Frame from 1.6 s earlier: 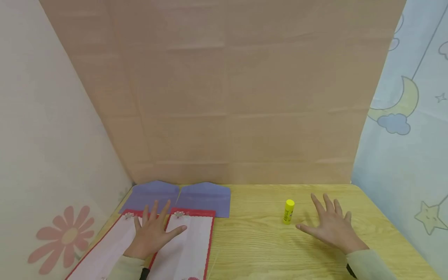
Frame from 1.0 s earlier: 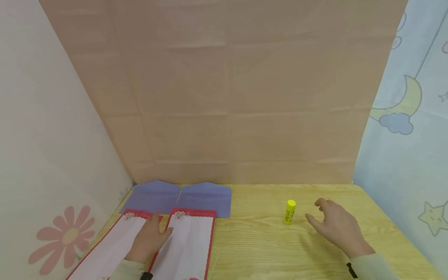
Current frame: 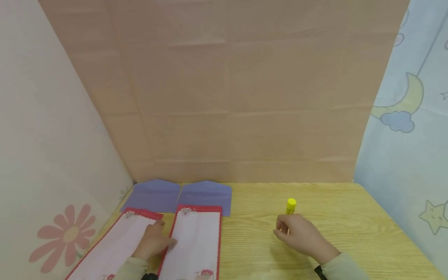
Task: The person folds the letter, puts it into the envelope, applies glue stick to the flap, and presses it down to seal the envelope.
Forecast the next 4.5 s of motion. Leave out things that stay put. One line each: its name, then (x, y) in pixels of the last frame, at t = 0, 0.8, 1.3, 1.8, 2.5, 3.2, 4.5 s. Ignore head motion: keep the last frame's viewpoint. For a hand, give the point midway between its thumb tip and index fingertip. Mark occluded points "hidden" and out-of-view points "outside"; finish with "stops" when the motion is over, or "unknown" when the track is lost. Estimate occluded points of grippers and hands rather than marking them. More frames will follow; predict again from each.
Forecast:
red-bordered letter paper: (194, 242) (199, 242) (211, 240) (230, 232) (236, 222) (237, 223) (239, 247)
left hand: (172, 236) (181, 236) (191, 236) (209, 231) (210, 223) (213, 227) (215, 225)
right hand: (280, 236) (265, 244) (258, 247) (258, 228) (263, 222) (265, 220) (262, 225)

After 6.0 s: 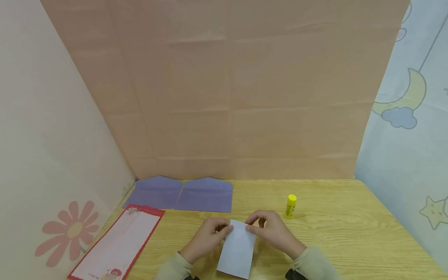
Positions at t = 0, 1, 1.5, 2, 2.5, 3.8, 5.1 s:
red-bordered letter paper: (237, 249) (241, 257) (242, 253) (242, 246) (242, 233) (244, 237) (244, 244)
left hand: (238, 233) (246, 241) (243, 241) (239, 235) (230, 230) (225, 241) (205, 218)
right hand: (249, 230) (245, 234) (248, 229) (253, 223) (257, 222) (257, 223) (260, 238)

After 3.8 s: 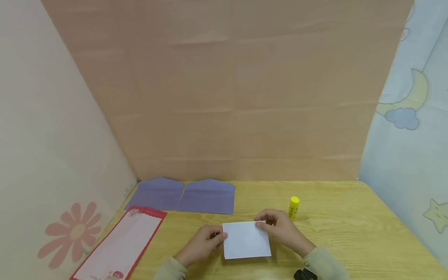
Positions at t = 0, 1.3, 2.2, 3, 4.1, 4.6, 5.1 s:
red-bordered letter paper: (246, 240) (246, 246) (250, 239) (251, 231) (255, 215) (254, 206) (253, 202)
purple envelope: (208, 197) (207, 197) (220, 216) (232, 240) (236, 239) stops
left hand: (227, 244) (207, 220) (221, 250) (231, 255) (228, 246) stops
right hand: (259, 226) (262, 241) (266, 233) (267, 228) (273, 217) (274, 213) (273, 212)

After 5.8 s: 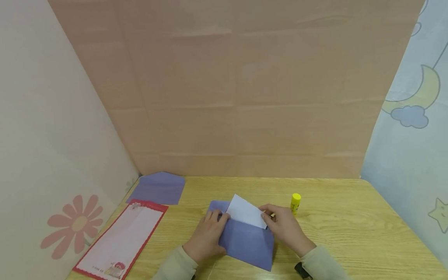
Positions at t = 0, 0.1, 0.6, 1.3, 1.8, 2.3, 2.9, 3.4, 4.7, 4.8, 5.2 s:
red-bordered letter paper: (246, 213) (246, 214) (243, 218) (261, 204) (257, 211) (257, 208) hidden hidden hidden hidden hidden
purple envelope: (243, 236) (243, 236) (243, 235) (243, 208) (241, 207) (244, 211) (247, 212) (247, 213) (244, 222) (243, 220) (242, 219)
left hand: (231, 239) (231, 239) (232, 239) (221, 216) (234, 224) (230, 229) (232, 230) (234, 228) (216, 227) (215, 227) (216, 232)
right hand: (263, 216) (263, 217) (259, 223) (268, 213) (264, 216) (265, 216) (260, 221) (260, 219) (265, 224) (267, 225) (272, 235)

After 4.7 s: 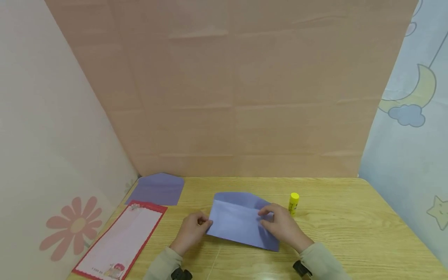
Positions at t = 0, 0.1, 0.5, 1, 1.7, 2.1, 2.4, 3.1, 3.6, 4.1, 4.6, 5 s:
yellow glue stick: (293, 205) (293, 205) (293, 205) (293, 205) (293, 205) (293, 205) (293, 205) (293, 205) (292, 204) (292, 204) (271, 209) (248, 226)
yellow glue stick cap: (295, 197) (295, 197) (295, 197) (295, 197) (295, 197) (295, 197) (295, 197) (295, 197) (294, 197) (293, 195) (269, 194) (241, 211)
left hand: (215, 226) (214, 226) (215, 232) (224, 238) (227, 240) (230, 242) (232, 242) (231, 242) (231, 241) (231, 238) (240, 225) (247, 219)
right hand: (264, 223) (265, 224) (270, 234) (272, 233) (273, 233) (272, 232) (274, 229) (295, 196) (298, 207) (296, 206) (272, 210) (247, 230)

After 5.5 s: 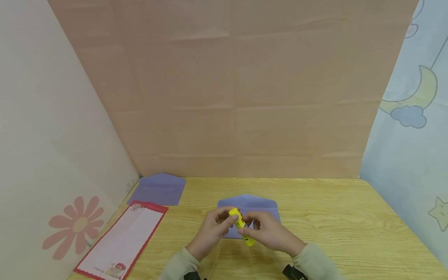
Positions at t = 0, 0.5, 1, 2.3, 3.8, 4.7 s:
yellow glue stick: (242, 228) (241, 229) (241, 232) (248, 210) (226, 207) (253, 210)
yellow glue stick cap: (234, 213) (233, 214) (233, 215) (202, 220) stops
left hand: (242, 217) (241, 217) (242, 218) (209, 224) (237, 249) (236, 250)
right hand: (241, 233) (241, 235) (241, 235) (247, 214) (225, 210) (253, 213)

